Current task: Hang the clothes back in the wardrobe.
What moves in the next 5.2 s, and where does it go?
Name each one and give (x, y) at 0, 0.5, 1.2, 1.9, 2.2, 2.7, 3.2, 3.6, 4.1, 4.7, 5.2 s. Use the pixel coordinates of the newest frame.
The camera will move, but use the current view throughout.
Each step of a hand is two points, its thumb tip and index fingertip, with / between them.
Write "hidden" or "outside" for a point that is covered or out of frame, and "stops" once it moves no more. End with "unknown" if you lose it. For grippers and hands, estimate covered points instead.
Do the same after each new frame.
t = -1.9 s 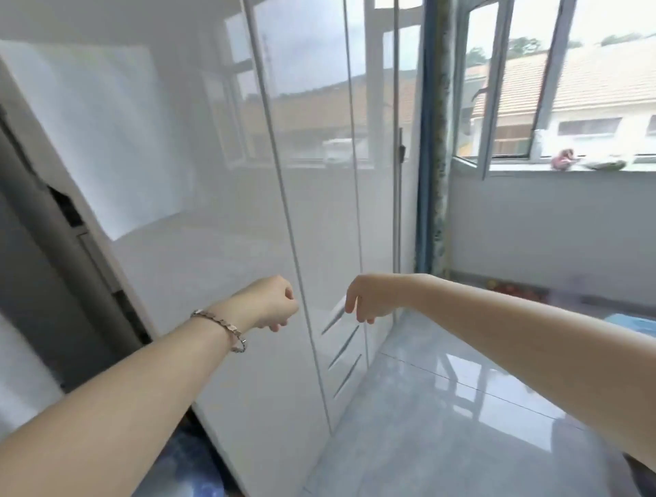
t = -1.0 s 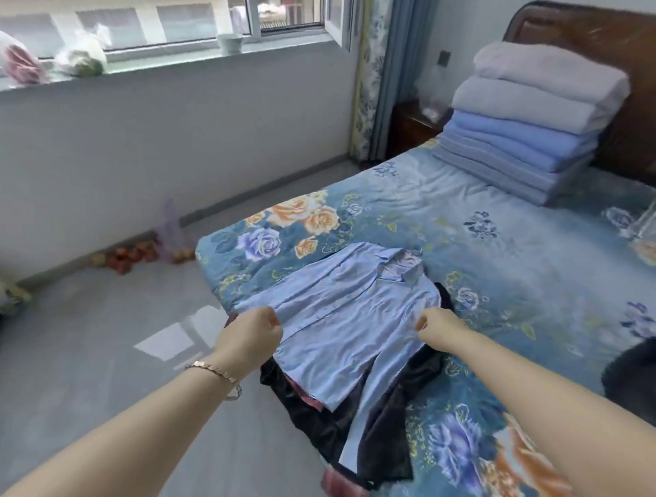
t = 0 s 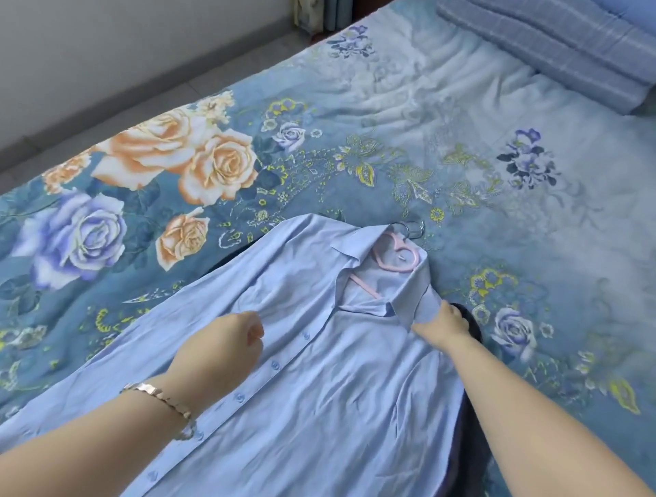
light blue button shirt on hanger: (318, 389) (303, 379) hidden hidden hidden hidden hidden hidden hidden hidden hidden
left hand: (251, 327)/(262, 327) (181, 369)/(190, 377) unknown
right hand: (409, 323)/(442, 304) (396, 292)/(408, 296) unknown

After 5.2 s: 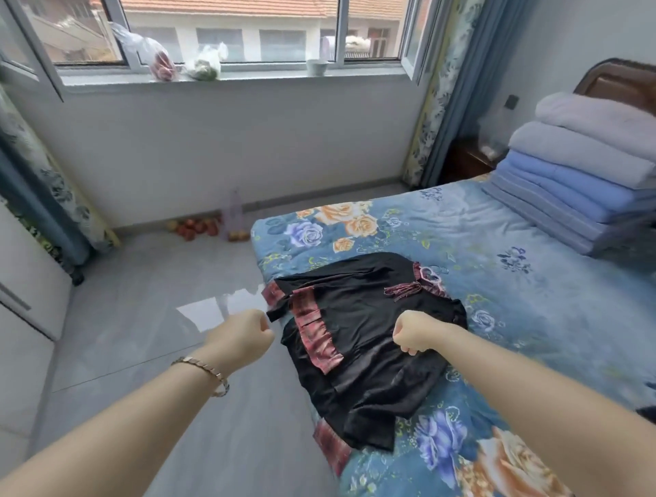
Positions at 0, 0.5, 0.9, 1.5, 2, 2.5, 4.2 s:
black blouse with red plaid trim: (364, 328) (364, 328) (364, 328) (394, 293) (388, 238) (278, 218) hidden
left hand: (262, 329)/(264, 339) (337, 248)/(339, 254) (376, 254)/(376, 258) (369, 264)/(371, 268) (338, 222)/(342, 224) (187, 205)/(197, 210) unknown
right hand: (401, 336)/(400, 345) (440, 310)/(439, 316) (442, 298)/(446, 298) (433, 292)/(434, 288) (404, 225)/(404, 234) (276, 185)/(285, 182) unknown

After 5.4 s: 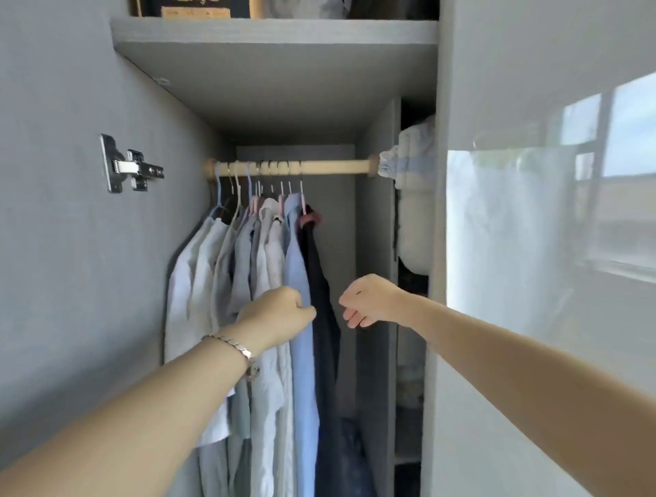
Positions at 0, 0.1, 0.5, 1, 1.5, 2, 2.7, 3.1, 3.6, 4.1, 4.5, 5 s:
black satin shirt with white V: hidden hidden hidden hidden hidden hidden hidden hidden hidden hidden outside (406, 431)
left hand: (309, 306)/(296, 319) (351, 356)/(342, 372) outside unknown
right hand: (343, 298)/(344, 307) (391, 366)/(388, 377) unknown

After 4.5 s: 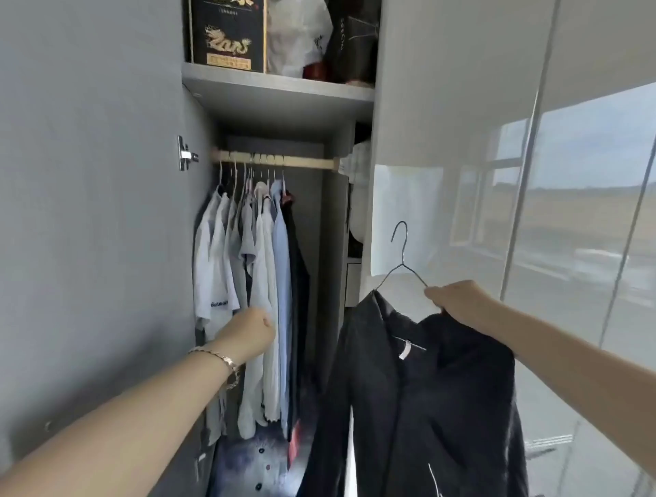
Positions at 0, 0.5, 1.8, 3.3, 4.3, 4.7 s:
black satin shirt with white V: (425, 410) (345, 329) (309, 322) stops
left hand: (260, 328)/(264, 334) (273, 261)/(276, 267) (315, 266)/(315, 272) unknown
right hand: (428, 295)/(443, 310) (341, 205)/(340, 213) (325, 255)/(324, 255) unknown

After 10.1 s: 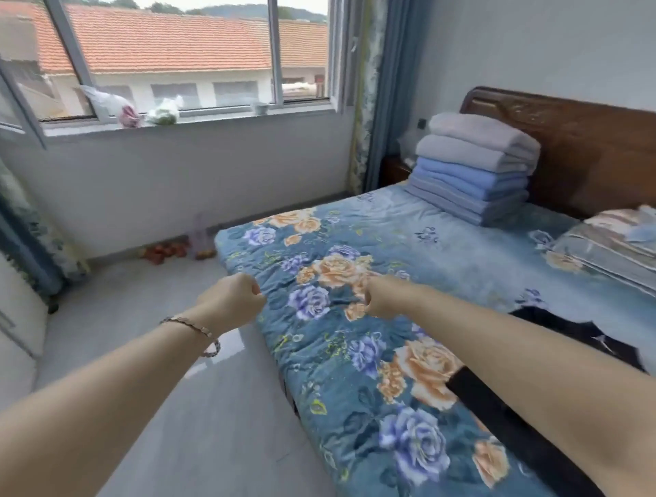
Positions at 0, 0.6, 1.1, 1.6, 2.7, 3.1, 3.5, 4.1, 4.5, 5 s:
black fabric zip jacket on hanger: (569, 343) (569, 343) (569, 343) (616, 362) (617, 337) (589, 337) (392, 332) (77, 420) outside outside
left hand: (254, 296)/(255, 307) (539, 348)/(536, 360) (635, 332)/(646, 339) (605, 319)/(606, 323) (571, 280)/(570, 286) (519, 269)/(519, 277) (354, 371)/(352, 370) unknown
right hand: (372, 305)/(380, 307) outside outside (648, 359)/(643, 361) (630, 293)/(655, 300) (613, 240)/(646, 252) (499, 238)/(547, 245) outside unknown

